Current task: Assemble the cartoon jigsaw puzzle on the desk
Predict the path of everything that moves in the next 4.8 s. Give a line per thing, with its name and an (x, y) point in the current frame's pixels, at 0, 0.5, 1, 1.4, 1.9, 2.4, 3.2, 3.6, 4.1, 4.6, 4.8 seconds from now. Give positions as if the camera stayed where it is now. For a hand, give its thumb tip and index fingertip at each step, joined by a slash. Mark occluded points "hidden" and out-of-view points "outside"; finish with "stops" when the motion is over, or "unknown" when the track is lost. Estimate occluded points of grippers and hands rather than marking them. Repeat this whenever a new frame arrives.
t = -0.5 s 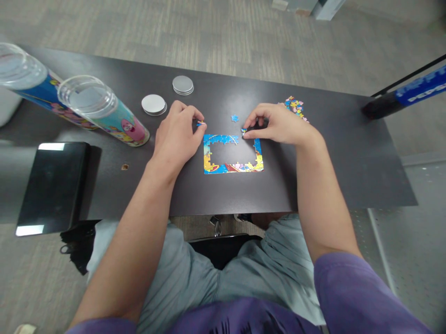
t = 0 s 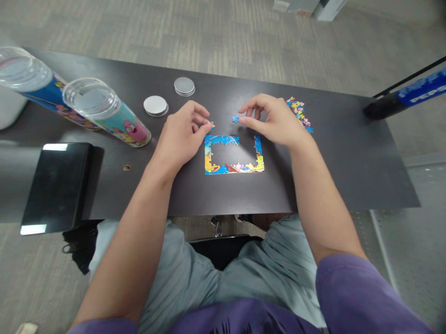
blue and white patterned puzzle piece: (247, 128) (249, 122) (249, 122) (249, 122) (249, 122) (249, 122) (249, 122) (249, 123) (247, 130) (246, 138) (247, 139)
blue and pink edge puzzle piece: (212, 124) (222, 123) (239, 134) (243, 140) (242, 140) (249, 138) (253, 139) stops
left hand: (207, 127)/(208, 117) (225, 127)/(219, 122) (213, 132)/(214, 128) (217, 142)/(218, 135) (218, 143)/(217, 139) (218, 144)/(220, 134) stops
right hand: (233, 123)/(239, 116) (214, 129)/(226, 126) (232, 138)/(243, 125) (235, 143)/(244, 132) (234, 142)/(243, 132) (243, 141)/(250, 127) (247, 144)/(254, 134) (246, 130)/(253, 118) (240, 134)/(250, 128) (241, 144)/(247, 135) (240, 139)/(248, 131)

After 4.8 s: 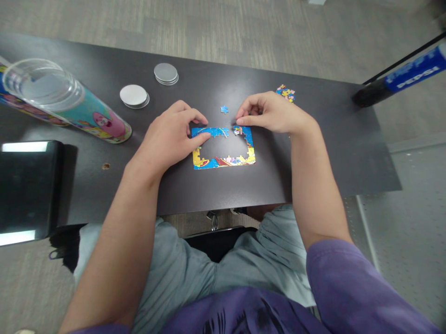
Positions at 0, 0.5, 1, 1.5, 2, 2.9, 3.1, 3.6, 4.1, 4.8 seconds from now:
blue puzzle piece: (224, 109) (224, 109) (224, 109) (225, 109) (227, 117) (231, 127) (229, 129) stops
left hand: (205, 136)/(206, 126) (206, 136)/(207, 126) (206, 136)/(207, 127) (206, 135)/(204, 130) (206, 134)/(204, 131) (206, 136)/(205, 130) (205, 135)/(205, 130) (207, 133)/(205, 130) (208, 133)/(208, 127) (221, 141)/(232, 137)
right hand: (230, 130)/(238, 122) (230, 135)/(238, 128) (231, 137)/(239, 129) (221, 118)/(225, 110) (222, 126)/(229, 117) (222, 133)/(233, 120) (222, 135)/(231, 124) (223, 136)/(231, 127) (229, 139)/(240, 125) (231, 138)/(243, 129)

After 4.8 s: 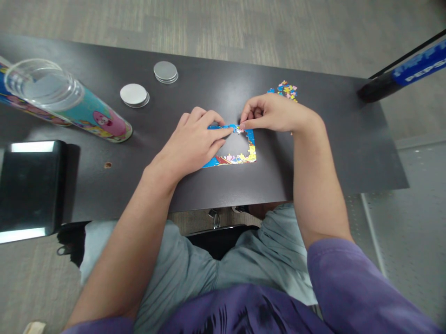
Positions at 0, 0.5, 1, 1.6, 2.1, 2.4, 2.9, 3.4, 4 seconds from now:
left hand: (222, 139)/(233, 135) (218, 134)/(227, 131) (218, 138)/(227, 138) (217, 139)/(228, 137) (217, 140)/(228, 136) (204, 130)/(214, 122) (193, 128)/(202, 126) (194, 136)/(201, 127) (195, 134)/(199, 126)

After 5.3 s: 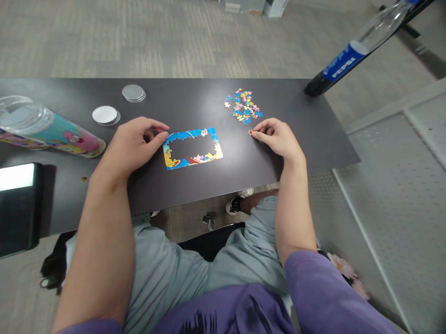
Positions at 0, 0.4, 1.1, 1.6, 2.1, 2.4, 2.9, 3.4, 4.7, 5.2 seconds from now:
orange-red puzzle piece: (251, 132) (250, 134) (208, 139) (212, 143) stops
pile of loose puzzle pieces: (243, 106) (243, 106) (243, 106) (243, 106) (243, 106) (243, 106) (243, 106) (243, 106) (233, 120) (234, 121)
left hand: (170, 136)/(168, 134) (176, 133)/(169, 130) (195, 137)/(199, 131) (205, 148)/(206, 143) (206, 147)/(210, 144) (206, 146)/(210, 144) (208, 145)/(208, 143) (207, 135)/(203, 141) (204, 136)/(203, 141) (203, 137)/(202, 141)
right hand: (249, 136)/(254, 132) (248, 138)/(253, 135) (206, 143)/(210, 135) (208, 143)/(215, 132) (210, 148)/(215, 138) (210, 149)/(215, 139) (210, 130)/(220, 121) (252, 104)/(257, 100) (221, 128)/(217, 108) (223, 122)/(215, 113)

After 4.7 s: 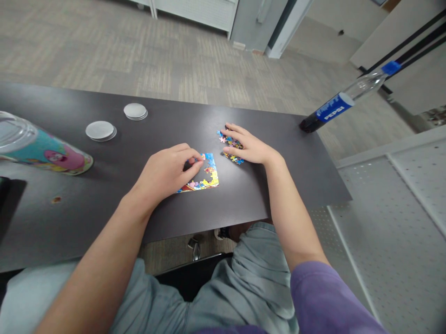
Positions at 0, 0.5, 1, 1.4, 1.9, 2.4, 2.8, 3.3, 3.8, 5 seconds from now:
blue and yellow puzzle piece: hidden hidden hidden (221, 155) (220, 156) (220, 160) (213, 154) (214, 140) (194, 155) (183, 170)
left hand: (201, 161)/(199, 166) (199, 162)/(199, 165) (198, 160)/(197, 163) (199, 160)/(198, 163) (196, 158)/(196, 160) (186, 150)/(189, 153) (171, 146)/(174, 148) (169, 149)/(173, 150) (192, 164)/(194, 150) (179, 176)/(181, 164)
right hand: (219, 153)/(217, 132) (221, 147)/(215, 137) (237, 141)/(242, 138) (222, 162)/(225, 154) (221, 162)/(220, 156) (219, 163)/(226, 159) (209, 160)/(214, 153) (207, 143)/(220, 137) (183, 159)/(195, 146) (200, 141)/(208, 138)

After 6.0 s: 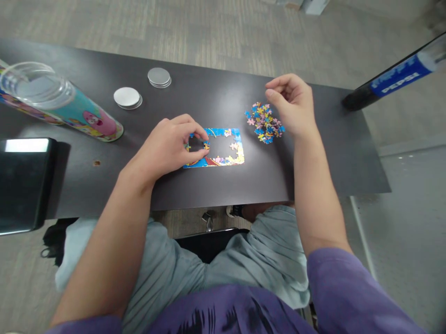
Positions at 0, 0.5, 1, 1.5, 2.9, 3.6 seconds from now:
blue and yellow puzzle piece: (206, 146) (186, 122) (182, 121) (183, 120) (215, 116) (215, 116)
left hand: (204, 151)/(204, 143) (185, 119)/(184, 116) (181, 115)/(182, 112) (189, 111)/(183, 111) (212, 124)/(210, 115) (213, 128)/(212, 121)
right hand: (258, 89)/(266, 89) (248, 124)/(256, 119) (241, 128)/(253, 124) (268, 103)/(265, 101) (261, 129)/(269, 127) (260, 145)/(258, 142)

